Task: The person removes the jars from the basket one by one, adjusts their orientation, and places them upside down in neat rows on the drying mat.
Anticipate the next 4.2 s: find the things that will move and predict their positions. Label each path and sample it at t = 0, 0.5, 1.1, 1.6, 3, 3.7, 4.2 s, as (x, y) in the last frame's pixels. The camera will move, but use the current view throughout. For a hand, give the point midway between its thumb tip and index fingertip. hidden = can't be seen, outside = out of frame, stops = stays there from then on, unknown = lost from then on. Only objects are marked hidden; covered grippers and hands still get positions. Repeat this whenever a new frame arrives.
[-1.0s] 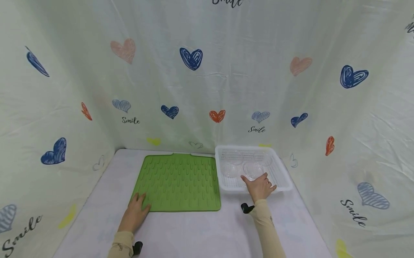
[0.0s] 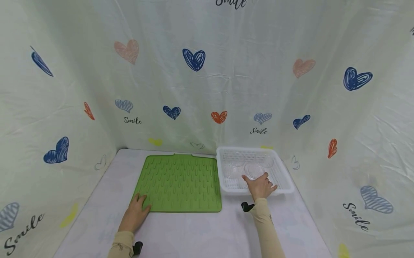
clear plastic jar: (253, 175) (253, 174) (253, 173) (253, 173) (241, 163) (227, 168) (222, 172)
right hand: (253, 177) (253, 176) (252, 175) (252, 175) (242, 164) (225, 168) (218, 174)

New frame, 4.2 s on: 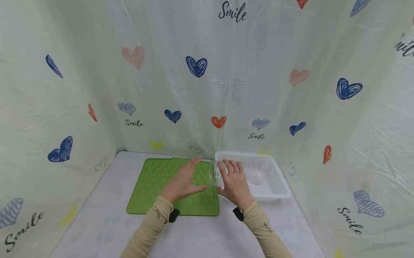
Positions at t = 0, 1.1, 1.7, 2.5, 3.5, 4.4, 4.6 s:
clear plastic jar: (221, 174) (210, 180) (209, 176) (210, 178) (207, 172) (182, 157) (175, 154)
left hand: (202, 174) (208, 182) (202, 179) (202, 180) (187, 174) (146, 205) (145, 207)
right hand: (217, 176) (207, 184) (215, 175) (225, 171) (219, 165) (187, 149) (179, 146)

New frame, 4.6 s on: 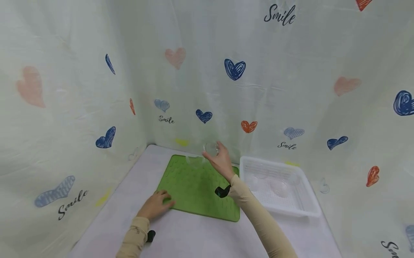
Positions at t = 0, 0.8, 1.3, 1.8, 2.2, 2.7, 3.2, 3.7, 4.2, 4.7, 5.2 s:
clear plastic jar: (203, 154) (183, 157) (181, 160) stops
right hand: (208, 147) (184, 148) (181, 155) (176, 158) (180, 158) (204, 164) (250, 174) (266, 179) (262, 179) (259, 177) (260, 175)

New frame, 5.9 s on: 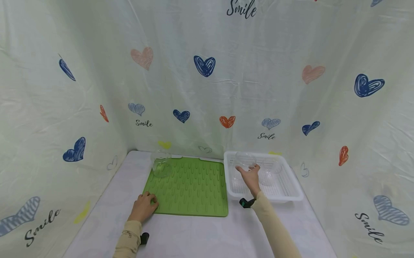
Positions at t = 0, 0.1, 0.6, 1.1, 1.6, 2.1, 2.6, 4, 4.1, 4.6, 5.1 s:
clear plastic jar: (245, 163) (245, 163) (245, 164) (244, 165) (233, 168) (222, 175) (221, 178) (213, 183) stops
left hand: (153, 206) (153, 206) (154, 206) (153, 206) (153, 206) (154, 206) (158, 202) (211, 185) stops
right hand: (245, 166) (244, 166) (246, 168) (244, 168) (233, 171) (223, 178) (220, 182) (212, 185) stops

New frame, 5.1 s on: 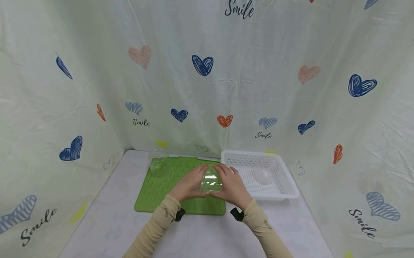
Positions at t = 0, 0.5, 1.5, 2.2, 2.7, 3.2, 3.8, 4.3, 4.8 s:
clear plastic jar: (211, 180) (210, 176) (209, 179) (208, 180) (206, 176) (199, 167) (190, 159) (180, 162) (180, 164)
left hand: (207, 183) (200, 179) (199, 181) (196, 180) (167, 189) (148, 208) stops
right hand: (209, 181) (230, 166) (219, 178) (220, 178) (219, 172) (210, 159) (195, 151) (183, 154) (182, 157)

